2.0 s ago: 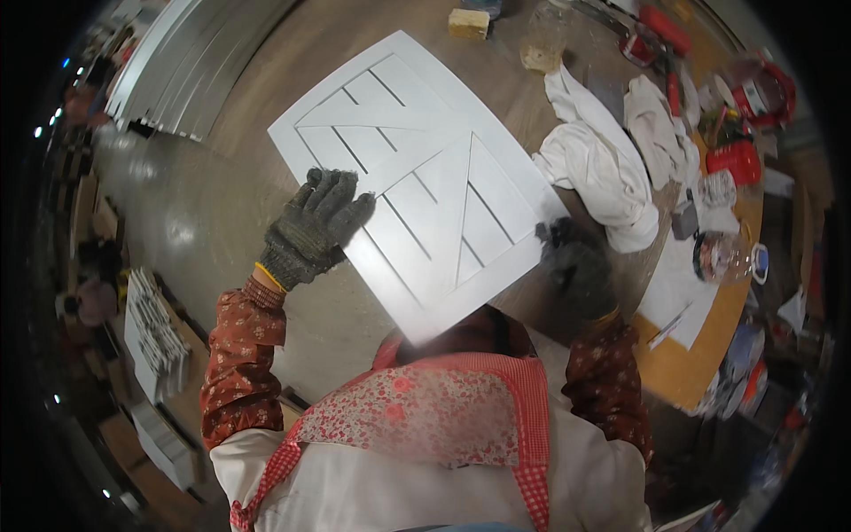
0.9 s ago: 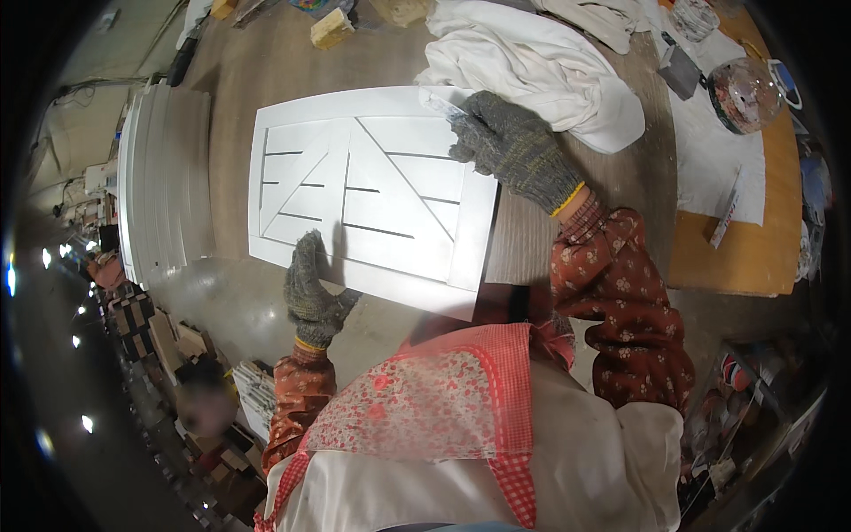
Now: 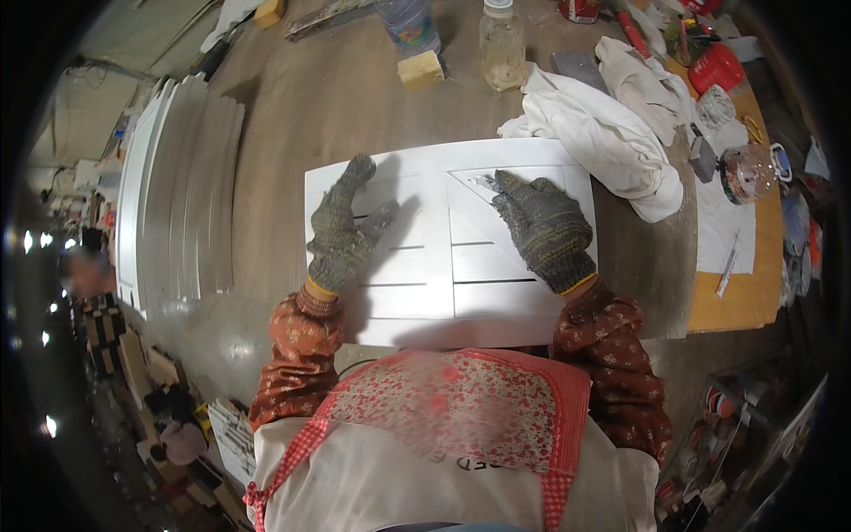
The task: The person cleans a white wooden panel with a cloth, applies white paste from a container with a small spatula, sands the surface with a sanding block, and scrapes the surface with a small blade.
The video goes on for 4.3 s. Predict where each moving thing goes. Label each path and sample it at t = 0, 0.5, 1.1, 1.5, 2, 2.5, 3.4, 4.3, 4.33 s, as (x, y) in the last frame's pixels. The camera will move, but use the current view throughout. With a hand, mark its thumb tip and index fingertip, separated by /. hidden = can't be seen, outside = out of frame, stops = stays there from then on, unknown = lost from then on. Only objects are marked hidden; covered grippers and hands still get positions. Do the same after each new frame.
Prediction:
small scraping blade: (484, 181) (487, 189) (487, 189) (489, 191) (729, 161) (707, 147) stops
small metal spatula: hidden hidden hidden hidden hidden (712, 99) (810, 204) (742, 172) (741, 173)
clear cut-off bottle with blue cap and handle: (750, 172) (750, 172) (750, 172) (750, 172) (750, 172) (750, 172) (744, 175) (692, 53) (696, 53)
left hand: (391, 210)/(366, 161) (422, 180)/(417, 145) (421, 180)/(419, 151) (420, 180)/(417, 151) (412, 181)/(401, 141) (634, 207)/(659, 161) (772, 177)/(780, 143) (720, 53)/(716, 26) (722, 54)/(718, 27)
right hand: (503, 203)/(506, 177) (496, 207)/(499, 182) (500, 207)/(500, 186) (499, 208)/(499, 190) (737, 160)/(745, 136) (723, 102)/(718, 95) (809, 213)/(812, 207) (749, 180)/(747, 173) (748, 183)/(746, 176)

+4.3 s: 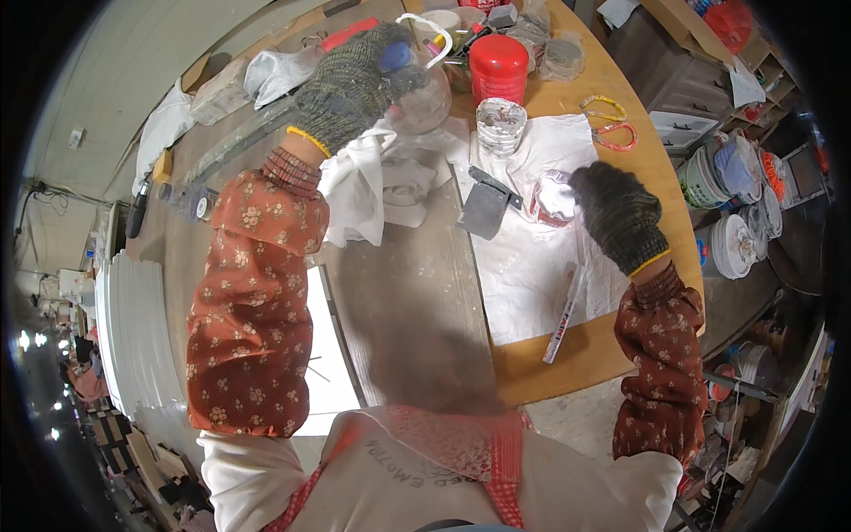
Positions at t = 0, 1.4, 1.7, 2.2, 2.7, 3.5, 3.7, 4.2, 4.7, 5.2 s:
small metal spatula: (569, 188) (593, 191) (595, 196) (598, 196) (569, 210) (301, 381) (283, 385) (271, 324) (276, 321) (267, 325)
clear cut-off bottle with blue cap and handle: (415, 90) (454, 121) (437, 124) stops
yellow sponge sanding block: (220, 244) (220, 244) (220, 244) (236, 230) (409, 289) (271, 409) (255, 412) (249, 398) (255, 396) (259, 396)
left hand: (416, 74)/(406, 38) (436, 158)/(398, 118) (336, 223)/(321, 189) (243, 236)/(223, 219) (444, 320)/(424, 252) (293, 422)/(272, 382) (276, 421)/(255, 388) (270, 412)/(250, 376) (275, 408)/(255, 374) (276, 408)/(257, 377)
right hand: (583, 195)/(581, 186) (612, 200)/(606, 184) (609, 205)/(605, 186) (615, 204)/(612, 197) (589, 239)/(584, 224) (319, 385)/(309, 372) (300, 391)/(291, 379) (283, 331)/(278, 324) (295, 332)/(281, 316) (296, 339)/(272, 323)

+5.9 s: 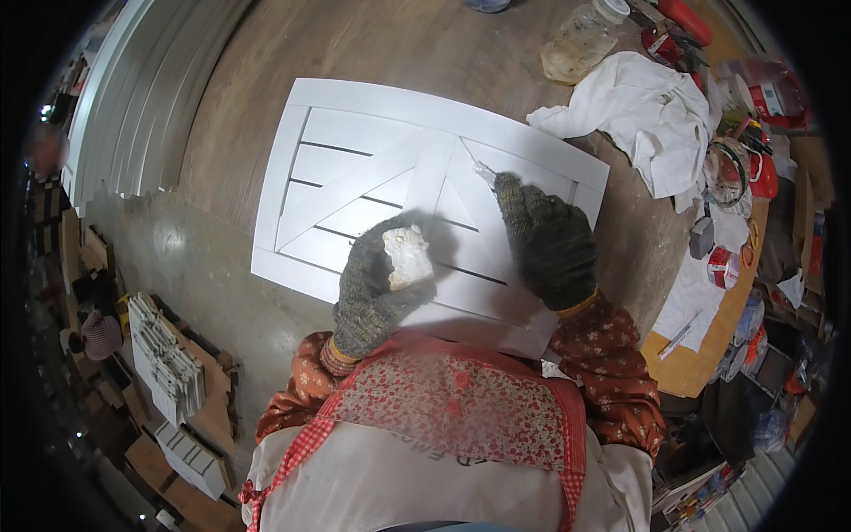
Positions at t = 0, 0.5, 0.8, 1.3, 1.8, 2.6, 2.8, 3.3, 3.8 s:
small metal spatula: (485, 173) (465, 166) (443, 159) (430, 167) (441, 164) (442, 147) (446, 148) (434, 152) (432, 181)
yellow sponge sanding block: (407, 257) (409, 263) (392, 272) (388, 272) (386, 273) (385, 272) (386, 273) (383, 272) (385, 266)
left hand: (430, 288)/(400, 221) (430, 298)/(401, 226) (418, 310)/(389, 236) (409, 302)/(382, 232) (405, 306)/(378, 236) (411, 307)/(374, 234) (411, 307)/(376, 233) (410, 304)/(377, 234) (406, 296)/(376, 234)
right hand: (523, 216)/(509, 174) (495, 202)/(487, 168) (474, 184)/(471, 165) (472, 205)/(457, 171) (470, 175)/(462, 155) (460, 151)/(465, 138) (470, 150)/(474, 140) (450, 151)/(457, 138) (456, 198)/(452, 174)

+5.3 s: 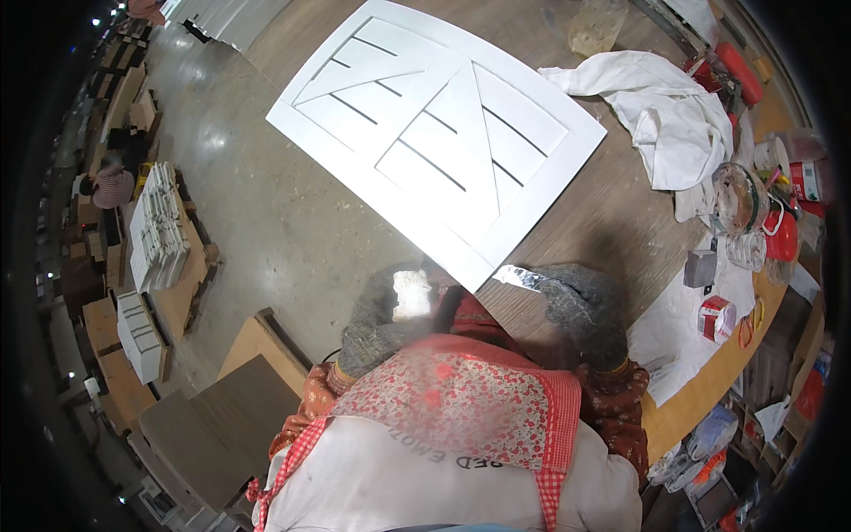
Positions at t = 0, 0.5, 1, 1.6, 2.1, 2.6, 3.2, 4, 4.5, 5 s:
small metal spatula: (520, 277) (536, 224) (536, 190) (564, 199) (589, 156) (577, 173) (510, 227) (761, 276) hidden hidden
yellow sponge sanding block: (412, 294) (390, 281) (379, 234) (451, 210) (424, 192) (419, 195) (466, 202) (480, 204) (500, 215) (639, 164)
left hand: (428, 324)/(413, 269) (408, 313)/(387, 258) (393, 273)/(375, 203) (449, 252)/(465, 173) (421, 234)/(425, 163) (419, 235)/(419, 169) (460, 244)/(472, 162) (480, 248)/(490, 172) (503, 240)/(510, 156) (431, 201)/(409, 134)
right hand: (541, 298)/(538, 272) (564, 243)/(559, 230) (564, 214)/(558, 198) (577, 229)/(577, 213) (596, 174)/(602, 170) (590, 185)/(595, 184) (543, 257)/(548, 227) (764, 283)/(775, 280) (536, 244)/(512, 196) (632, 173)/(665, 142)

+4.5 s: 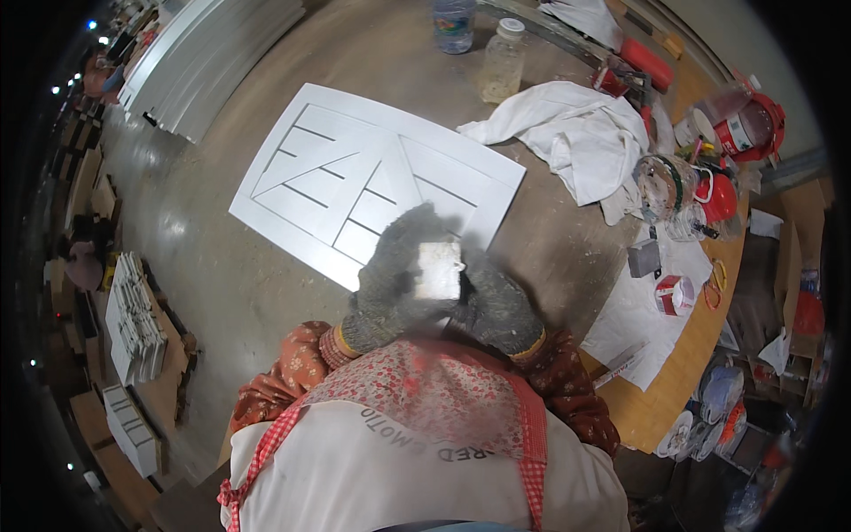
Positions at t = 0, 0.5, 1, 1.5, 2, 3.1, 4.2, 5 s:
white wooden panel: (372, 184) (372, 184) (367, 195) (367, 195) (366, 196) (351, 200) (338, 204) (334, 208)
yellow sponge sanding block: (437, 270) (541, 188) (482, 174) (478, 188) (432, 162) (390, 170) (332, 145) (333, 143)
left hand: (443, 290)/(434, 221) (381, 269)/(353, 215) (362, 265)/(340, 233) (359, 270)/(339, 235) (320, 250)/(284, 229) (321, 226)/(279, 209) (323, 224)/(284, 209) (324, 226)/(286, 210)
right hand: (473, 285)/(446, 251) (547, 200)/(571, 163) (495, 192)/(496, 147) (492, 211)/(487, 171) (466, 171)/(459, 135) (426, 181)/(426, 142) (385, 135)/(362, 119) (385, 142)/(370, 114)

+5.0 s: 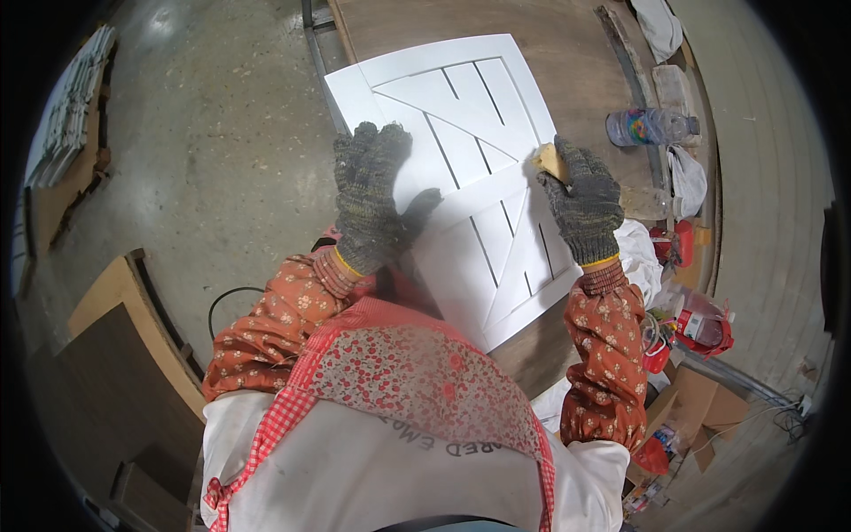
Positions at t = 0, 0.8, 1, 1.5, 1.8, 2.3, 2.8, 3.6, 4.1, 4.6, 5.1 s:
white wooden panel: (456, 186) (456, 183) (472, 183) (502, 208) (486, 201) (473, 191) (465, 183) (583, 269) stops
clear cut-off bottle with blue cap and handle: (652, 332) (652, 332) (652, 332) (652, 332) (652, 332) (652, 332) (630, 320) (618, 331) (625, 445) (620, 419) (600, 402)
yellow sponge sanding block: (549, 161) (526, 156) (611, 196) (605, 384) (600, 430) (618, 364) (619, 371) (621, 383) stops
left hand: (428, 191)/(409, 144) (428, 193)/(409, 143) (431, 195)/(418, 145) (483, 179)/(504, 169) (485, 165)/(503, 149) (425, 146)/(434, 122) (404, 138)/(409, 116) (600, 348)/(642, 315) (640, 442)/(647, 430) (614, 383)/(621, 379) (618, 217)/(631, 194)
right hand: (543, 173)/(555, 141) (528, 161)/(545, 147) (596, 202)/(621, 193) (599, 382)/(623, 386) (597, 428)/(614, 434) (631, 368)/(650, 365) (641, 293)/(657, 301) (595, 339)/(631, 344) (626, 439)/(635, 447) (624, 420)/(632, 428) (606, 439)/(623, 439)

